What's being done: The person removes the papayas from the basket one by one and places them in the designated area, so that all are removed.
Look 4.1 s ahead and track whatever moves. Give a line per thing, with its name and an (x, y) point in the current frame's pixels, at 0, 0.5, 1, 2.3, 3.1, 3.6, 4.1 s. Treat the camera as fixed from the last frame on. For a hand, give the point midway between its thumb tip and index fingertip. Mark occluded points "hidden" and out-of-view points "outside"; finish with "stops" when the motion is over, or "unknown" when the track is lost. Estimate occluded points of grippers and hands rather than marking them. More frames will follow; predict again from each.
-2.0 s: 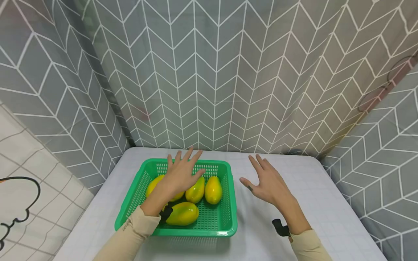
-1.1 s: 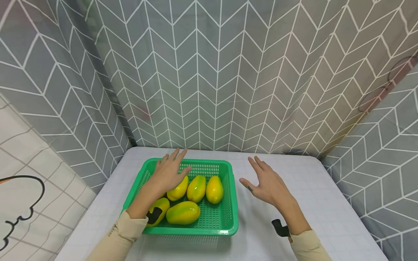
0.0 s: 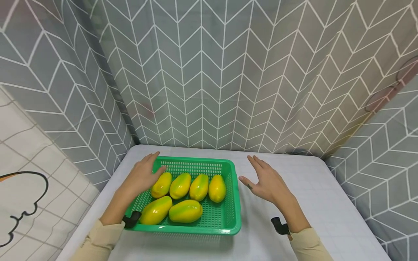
left hand: (159, 160) (147, 166) (139, 170) (137, 179) stops

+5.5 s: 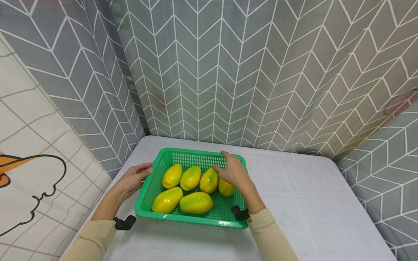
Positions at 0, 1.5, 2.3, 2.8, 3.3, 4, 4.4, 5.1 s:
yellow-green papaya: (226, 185) (226, 184) (226, 185) (226, 183) (226, 182) (225, 177) (224, 174) (229, 168)
right hand: (216, 160) (221, 173) (217, 180) (216, 178) (215, 176) (217, 168) (218, 165) (224, 159)

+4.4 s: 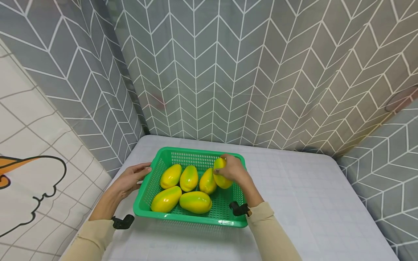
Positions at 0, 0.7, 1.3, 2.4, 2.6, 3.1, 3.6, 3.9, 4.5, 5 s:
yellow-green papaya: (223, 173) (227, 168) (237, 164) (254, 162) (256, 163) (261, 165) (265, 168) (266, 170) (266, 173) (265, 176)
right hand: (217, 165) (223, 158) (233, 154) (250, 152) (252, 152) (258, 154) (263, 158) (263, 160) (263, 164) (261, 168)

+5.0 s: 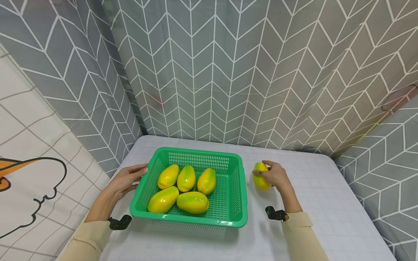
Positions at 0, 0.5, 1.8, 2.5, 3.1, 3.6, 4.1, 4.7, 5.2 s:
yellow-green papaya: (262, 176) (262, 179) (261, 180) (254, 182) stops
right hand: (259, 168) (259, 171) (259, 173) (262, 170) (262, 162) (260, 154) (257, 148) (250, 142) (242, 140)

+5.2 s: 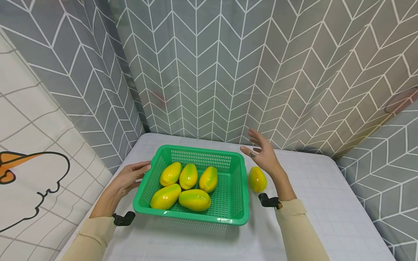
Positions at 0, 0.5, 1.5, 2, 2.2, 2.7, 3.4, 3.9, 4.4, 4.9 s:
right hand: (245, 139) (239, 136) (226, 138) (223, 140) (222, 140) (218, 142) (213, 148) (211, 152) (205, 161) (204, 166)

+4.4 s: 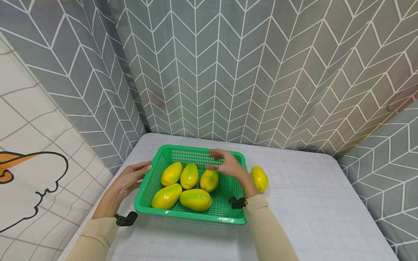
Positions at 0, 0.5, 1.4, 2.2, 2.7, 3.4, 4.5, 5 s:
right hand: (206, 160) (205, 165) (202, 173) (199, 179) (197, 179) (196, 180) (200, 177) (202, 173)

